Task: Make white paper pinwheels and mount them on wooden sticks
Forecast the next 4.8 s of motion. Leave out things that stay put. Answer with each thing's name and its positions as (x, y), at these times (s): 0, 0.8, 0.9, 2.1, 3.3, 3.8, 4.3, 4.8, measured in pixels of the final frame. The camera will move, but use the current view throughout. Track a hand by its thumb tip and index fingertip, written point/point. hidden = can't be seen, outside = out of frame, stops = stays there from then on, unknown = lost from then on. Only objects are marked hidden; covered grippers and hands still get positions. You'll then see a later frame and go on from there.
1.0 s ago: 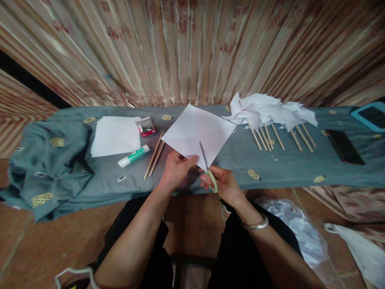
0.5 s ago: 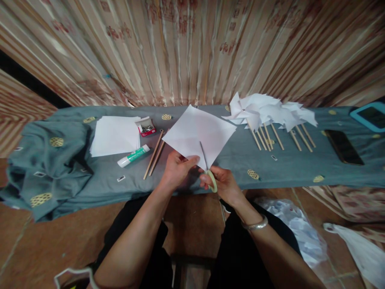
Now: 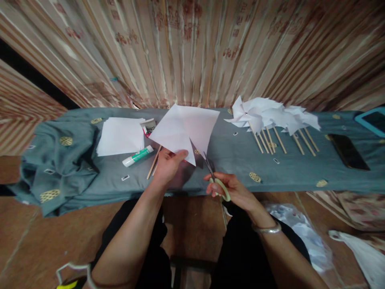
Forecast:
white square paper sheet: (185, 131) (209, 157) (209, 156) (183, 130) (187, 135) stops
scissors with pale green handles: (214, 177) (240, 151) (239, 152) (208, 181) (206, 179) (204, 179) (201, 180) (200, 180)
left hand: (189, 152)/(184, 150) (194, 166)/(194, 166) (194, 164)/(195, 164) (175, 136)/(175, 134) (178, 140)/(179, 135) (176, 141)/(175, 133) (174, 139)/(174, 131) (173, 139)/(173, 132)
right hand: (209, 186)/(207, 183) (225, 161)/(226, 153) (225, 161)/(226, 153) (207, 190)/(198, 187) (202, 190)/(196, 185) (198, 191)/(195, 186) (195, 192)/(192, 187) (192, 192)/(192, 187)

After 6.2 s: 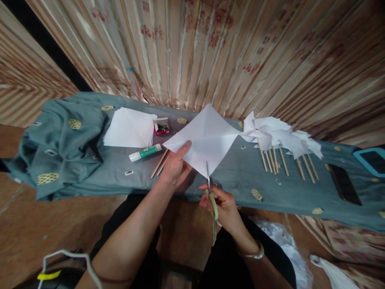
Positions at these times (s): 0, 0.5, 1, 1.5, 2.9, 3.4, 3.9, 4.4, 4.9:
white square paper sheet: (205, 140) (204, 141) (210, 145) (212, 146) (214, 147) (214, 147) (209, 146) (203, 141) (203, 145)
left hand: (192, 141)/(190, 134) (192, 141)/(191, 135) (198, 145)/(195, 138) (201, 147)/(199, 141) (203, 150)/(201, 146) (203, 150)/(201, 147) (198, 148)/(197, 143) (191, 145)/(192, 139) (191, 148)/(192, 141)
right hand: (198, 202)/(198, 191) (197, 201)/(199, 192) (201, 198)/(200, 189) (202, 196)/(202, 187) (203, 193)/(202, 188) (204, 192)/(203, 188) (204, 198)/(202, 191) (204, 206)/(201, 198) (209, 206)/(202, 197)

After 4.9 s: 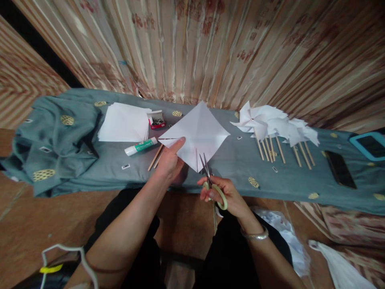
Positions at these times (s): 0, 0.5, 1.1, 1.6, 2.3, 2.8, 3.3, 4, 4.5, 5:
white square paper sheet: (197, 135) (201, 138) (203, 140) (203, 139) (196, 134) (206, 156) (227, 148) (205, 143) (190, 128) (186, 125)
scissors with pale green handles: (209, 181) (206, 179) hidden hidden (202, 181) (250, 160) (250, 157) (231, 161) (212, 182) (205, 188)
left hand: (185, 138)/(186, 131) (189, 141)/(188, 135) (193, 142)/(191, 141) (192, 142)/(191, 138) (184, 137)/(184, 135) (197, 151)/(194, 149) (201, 146)/(207, 147) (203, 155)/(199, 150) (190, 141)/(183, 137) (187, 138)/(180, 131)
right hand: (204, 193)/(198, 186) (199, 187)/(197, 184) unknown

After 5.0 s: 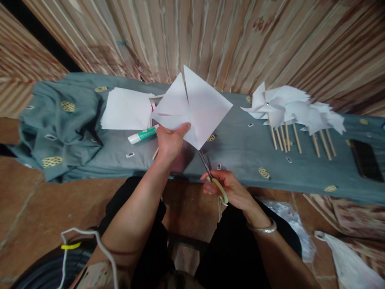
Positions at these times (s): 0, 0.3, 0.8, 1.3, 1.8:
white square paper sheet: (191, 108) (192, 109) (199, 114) stops
left hand: (191, 123)/(184, 116) (193, 123)/(186, 121) (197, 129)/(192, 125) stops
right hand: (199, 185)/(202, 183) (199, 181)/(202, 182) (200, 175)/(202, 178) stops

